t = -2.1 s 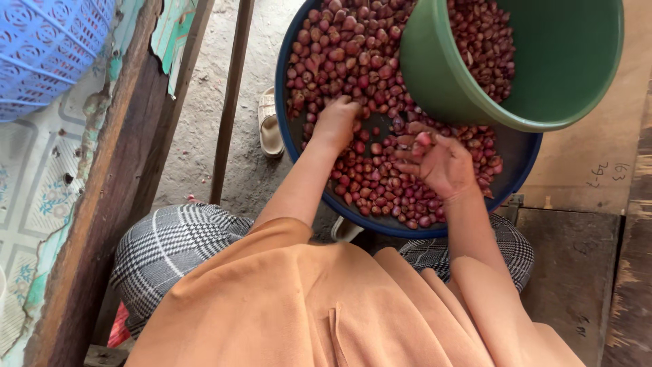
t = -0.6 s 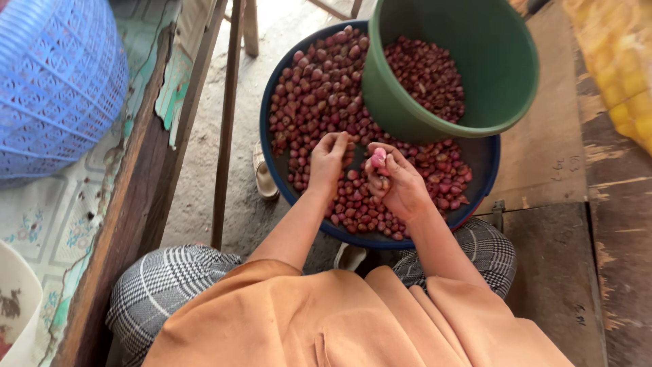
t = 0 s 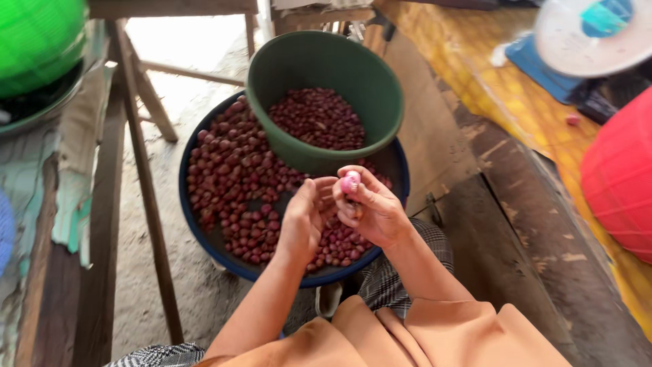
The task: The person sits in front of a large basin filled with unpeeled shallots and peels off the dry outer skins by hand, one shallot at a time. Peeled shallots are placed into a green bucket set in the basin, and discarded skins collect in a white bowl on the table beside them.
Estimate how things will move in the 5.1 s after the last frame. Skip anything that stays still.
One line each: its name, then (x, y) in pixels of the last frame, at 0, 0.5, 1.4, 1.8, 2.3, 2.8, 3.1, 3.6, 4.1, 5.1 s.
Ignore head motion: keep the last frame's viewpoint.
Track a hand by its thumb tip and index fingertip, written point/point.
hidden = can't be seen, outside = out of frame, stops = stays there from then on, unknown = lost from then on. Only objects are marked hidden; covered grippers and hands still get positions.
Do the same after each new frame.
handful of shallots: (350, 183) outside hidden hidden hidden hidden hidden hidden hidden hidden
left hand: (306, 183)/(331, 181) (378, 201)/(399, 206) (407, 197)/(427, 208) (331, 197)/(347, 198) (228, 195)/(235, 195) (225, 188)/(229, 185) (264, 193)/(261, 190) (258, 180)/(270, 176) (198, 185)/(213, 185) (186, 187)/(194, 184)
right hand: (359, 185)/(346, 172) outside outside (356, 221)/(345, 205) (319, 191)/(305, 172) (277, 181)/(268, 173) (246, 159)/(235, 153) (268, 171)/(266, 163) (231, 181)/(208, 178) (248, 186)/(249, 178)

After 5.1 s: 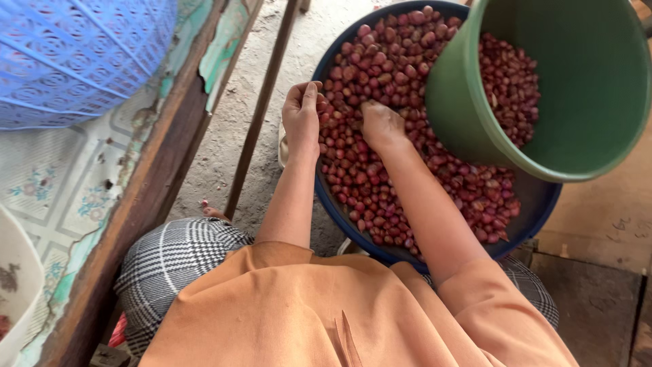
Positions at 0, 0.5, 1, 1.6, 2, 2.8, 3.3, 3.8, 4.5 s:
handful of shallots: (321, 106) (356, 134) (309, 97) (312, 101) (316, 107) (323, 110) (313, 103) (435, 123) outside
left hand: (313, 86)/(321, 88) (339, 104)/(360, 113) (295, 76)/(303, 79) (301, 80)/(306, 77) (310, 86)/(311, 81) (313, 90)/(319, 87) (302, 84)/(309, 80) (387, 100)/(434, 87) outside
right hand: (362, 118)/(366, 109) (411, 68)/(409, 55) (391, 101)/(390, 95) (361, 108)/(366, 110) (382, 105)/(375, 88) (388, 102)/(379, 106) (355, 92)/(354, 94) (495, 135)/(472, 103) outside

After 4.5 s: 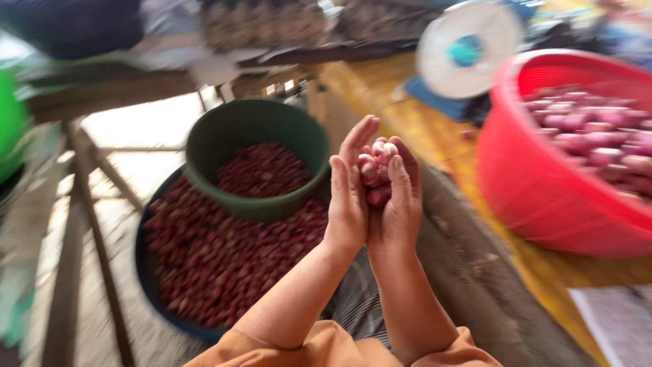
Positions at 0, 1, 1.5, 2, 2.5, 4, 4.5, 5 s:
left hand: (331, 155)/(367, 118) (188, 215)/(220, 191) (288, 280)/(288, 261) (250, 279)/(247, 272) (277, 286)/(276, 280) (242, 252)/(253, 252) (242, 253)/(242, 263) (265, 270)/(262, 265)
right hand: (401, 158)/(393, 143) (339, 182)/(336, 180) (329, 229)/(328, 213) (291, 263)/(279, 253) (312, 233)/(314, 223) (340, 244)/(334, 232) (332, 245)/(330, 235) (312, 244)/(309, 237)

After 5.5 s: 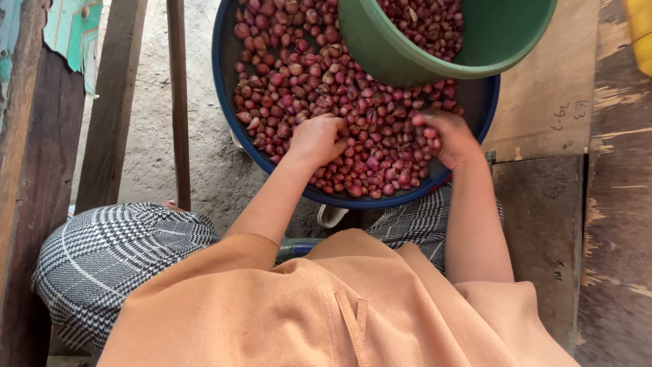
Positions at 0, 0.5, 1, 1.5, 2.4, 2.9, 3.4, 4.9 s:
handful of shallots: hidden hidden (322, 127) (315, 116) (337, 131) (337, 133) (341, 139) (314, 119)
left hand: (346, 144)/(341, 134) (333, 152)/(331, 129) (324, 101)/(330, 111) (305, 88)/(329, 94) (312, 94)/(361, 95) (315, 95)/(362, 94) (331, 104)/(367, 107) (297, 90)/(321, 92)
right hand: (424, 118)/(418, 124) (370, 125)/(368, 109) (441, 93)/(446, 82) (455, 83)/(427, 90) (406, 107)/(392, 98) (404, 90)/(390, 99) (380, 115)/(380, 112) (400, 130)/(403, 115)

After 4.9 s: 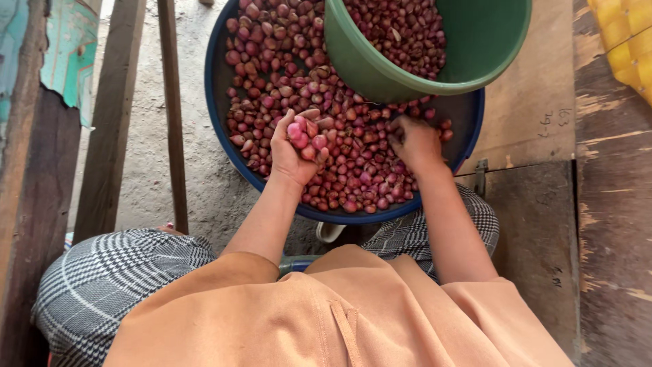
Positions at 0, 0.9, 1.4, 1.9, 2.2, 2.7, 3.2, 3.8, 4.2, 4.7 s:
handful of shallots: (307, 138) (301, 138) (296, 132) (278, 120) (274, 120) (272, 118) (269, 110) (267, 108) (248, 106) (250, 105)
left hand: (288, 111)/(312, 111) (283, 111)/(308, 111) (277, 106)/(302, 106) (254, 97)/(281, 93) (246, 95)/(274, 92) (246, 92)/(273, 87) (239, 86)/(268, 79) (238, 86)/(267, 78) (217, 84)/(245, 75) (218, 83)/(246, 73)
right hand: (392, 144)/(394, 129) (346, 150)/(342, 156) (424, 125)/(423, 109) (390, 189)/(377, 168) (380, 171)/(376, 152) (402, 152)/(394, 154) (349, 156)/(351, 137) (405, 120)/(409, 134) (355, 155)/(351, 142) (353, 131)/(352, 124)

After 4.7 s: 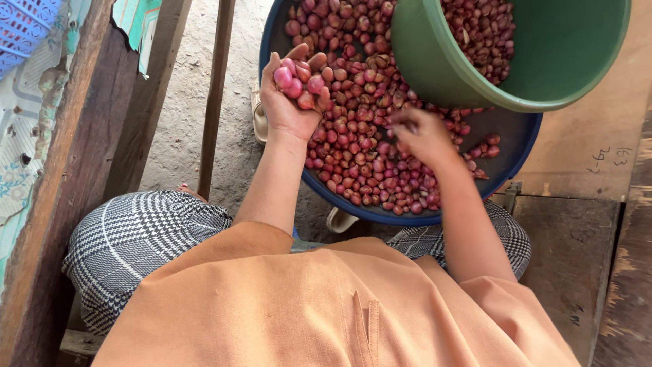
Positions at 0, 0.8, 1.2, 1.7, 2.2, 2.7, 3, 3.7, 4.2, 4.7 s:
handful of shallots: (298, 83) (369, 104) (395, 94) (397, 102) (317, 122) (385, 124) (406, 136) (526, 193) hidden hidden
left hand: (272, 54)/(301, 49) (340, 86)/(359, 77) (366, 70)/(390, 56) (379, 64)/(395, 39) (280, 96)/(292, 71) (354, 104)/(369, 80) (371, 106)/(405, 78) (518, 167)/(557, 141) unknown
right hand: (393, 128)/(391, 121) (405, 88)/(392, 77) (433, 88)/(424, 63) (426, 75)/(411, 44) (344, 98)/(320, 56) (405, 108)/(393, 61) (448, 120)/(440, 67) (516, 195)/(532, 165) unknown

